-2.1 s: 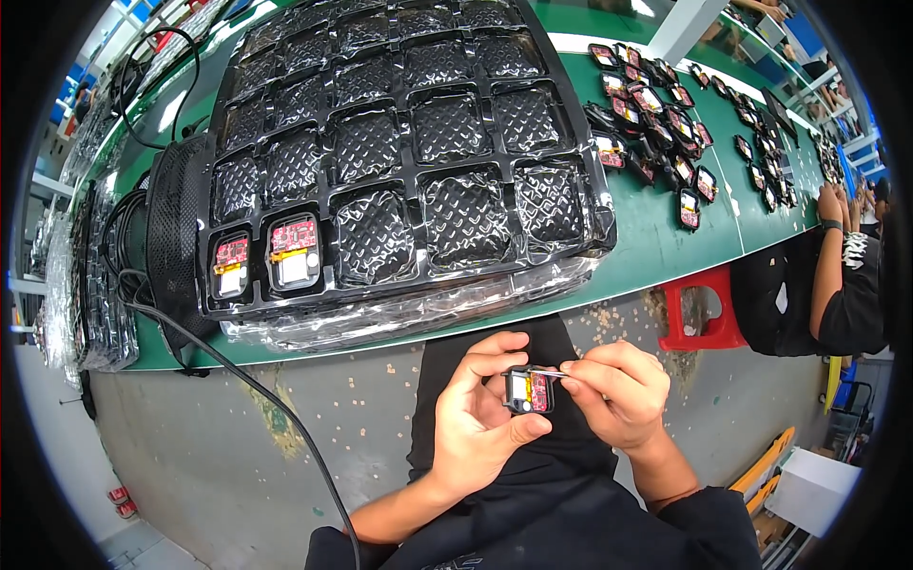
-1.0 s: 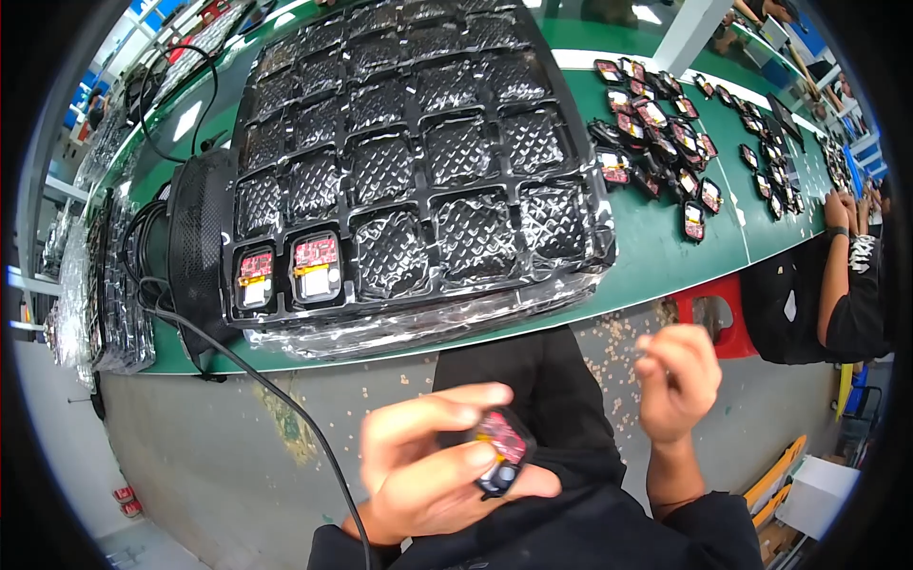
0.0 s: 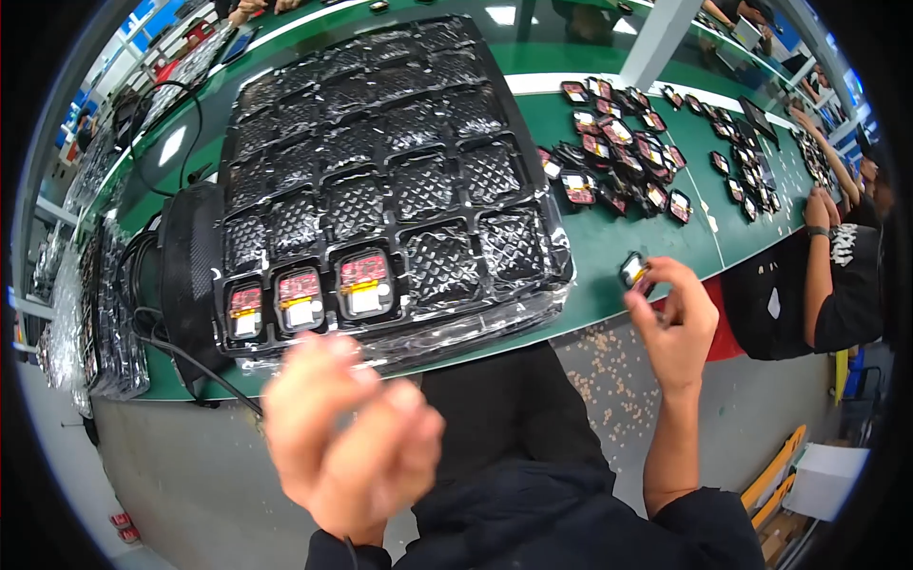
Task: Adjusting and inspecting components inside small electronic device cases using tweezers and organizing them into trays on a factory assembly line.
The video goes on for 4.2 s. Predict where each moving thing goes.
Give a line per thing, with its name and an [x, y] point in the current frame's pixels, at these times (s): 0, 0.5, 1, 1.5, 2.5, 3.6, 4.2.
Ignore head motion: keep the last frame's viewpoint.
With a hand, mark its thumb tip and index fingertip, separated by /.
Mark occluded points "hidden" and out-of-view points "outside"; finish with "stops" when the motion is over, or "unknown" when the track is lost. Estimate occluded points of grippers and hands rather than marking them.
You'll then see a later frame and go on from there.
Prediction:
metal tweezers: [656, 302] [604, 425] [557, 389] [553, 384] [549, 388] [550, 390] [590, 229]
black device case with red circuit board: [633, 271] [545, 404] [533, 400] [521, 397] [528, 405] [536, 404] [430, 301]
left hand: [454, 407]/[414, 375] [553, 439]/[538, 362] [553, 435]/[527, 371] [542, 431]/[516, 367] [545, 437]/[524, 375] [552, 434]/[530, 373] [484, 329]/[440, 339]
right hand: [633, 298]/[658, 279] [544, 448]/[577, 392] [556, 393]/[557, 378] [558, 387]/[567, 371] [552, 394]/[564, 384] [557, 393]/[568, 386] [578, 231]/[598, 189]

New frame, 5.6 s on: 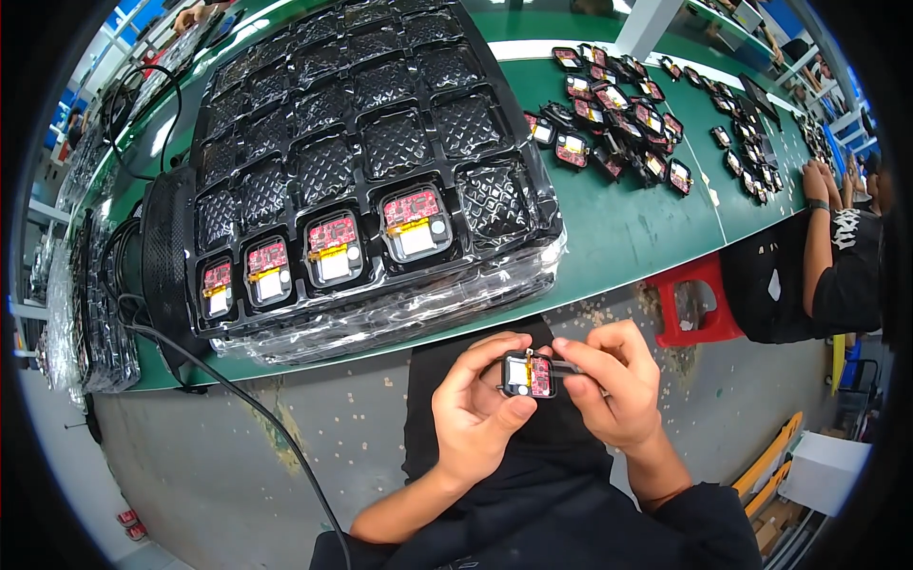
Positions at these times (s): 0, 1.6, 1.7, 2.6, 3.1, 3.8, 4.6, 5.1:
metal tweezers: [564, 366] [551, 365] [551, 365] [548, 362] [547, 366] [544, 367] [613, 190] [616, 240]
black device case with red circuit board: [528, 375] [531, 381] [531, 381] [530, 376] [534, 381] [530, 380] [201, 243] [217, 217]
black device case with red circuit board: hidden hidden hidden hidden hidden hidden [625, 166] [605, 219]
left hand: [534, 406]/[514, 338] [541, 408]/[521, 346] [541, 409]/[523, 346] [543, 405]/[523, 346] [544, 410]/[524, 349] [543, 408]/[523, 349] [230, 215]/[204, 216] [226, 237]/[214, 212]
right hand: [551, 388]/[560, 342] [559, 372]/[567, 360] [559, 373]/[566, 360] [560, 370]/[566, 358] [554, 371]/[561, 363] [555, 372]/[563, 362] [607, 193]/[623, 170] [588, 238]/[618, 230]

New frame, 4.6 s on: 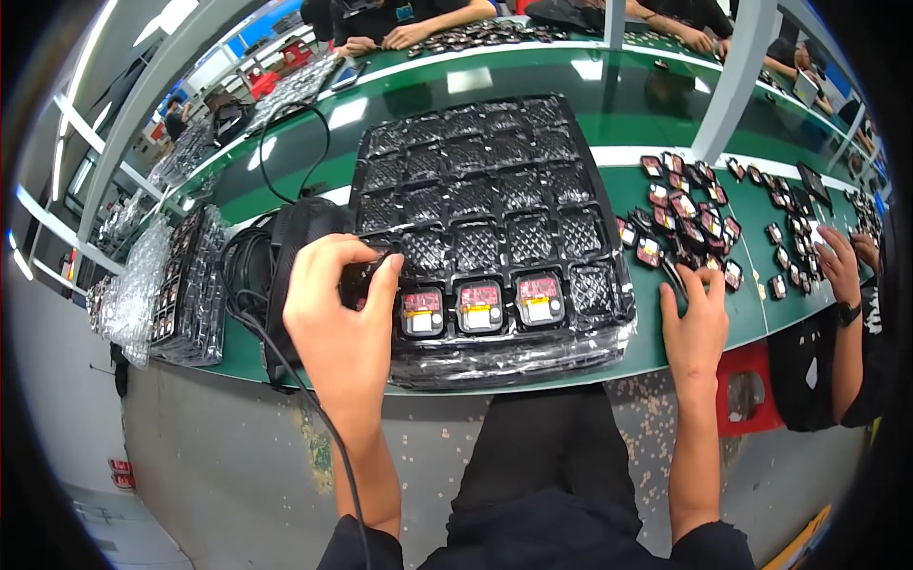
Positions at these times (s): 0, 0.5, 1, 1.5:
metal tweezers: [675, 285] [672, 327] [656, 448] [609, 451]
black device case with red circuit board: [362, 278] [372, 261] stops
black device case with red circuit board: [686, 265] [665, 310] [630, 412] [573, 433]
left hand: [389, 263]/[369, 259] [378, 278]/[368, 256] [564, 482]/[535, 422] [571, 464]/[571, 403]
right hand: [670, 288]/[685, 269] [650, 324]/[674, 319] [602, 457]/[653, 412] [558, 480]/[597, 433]

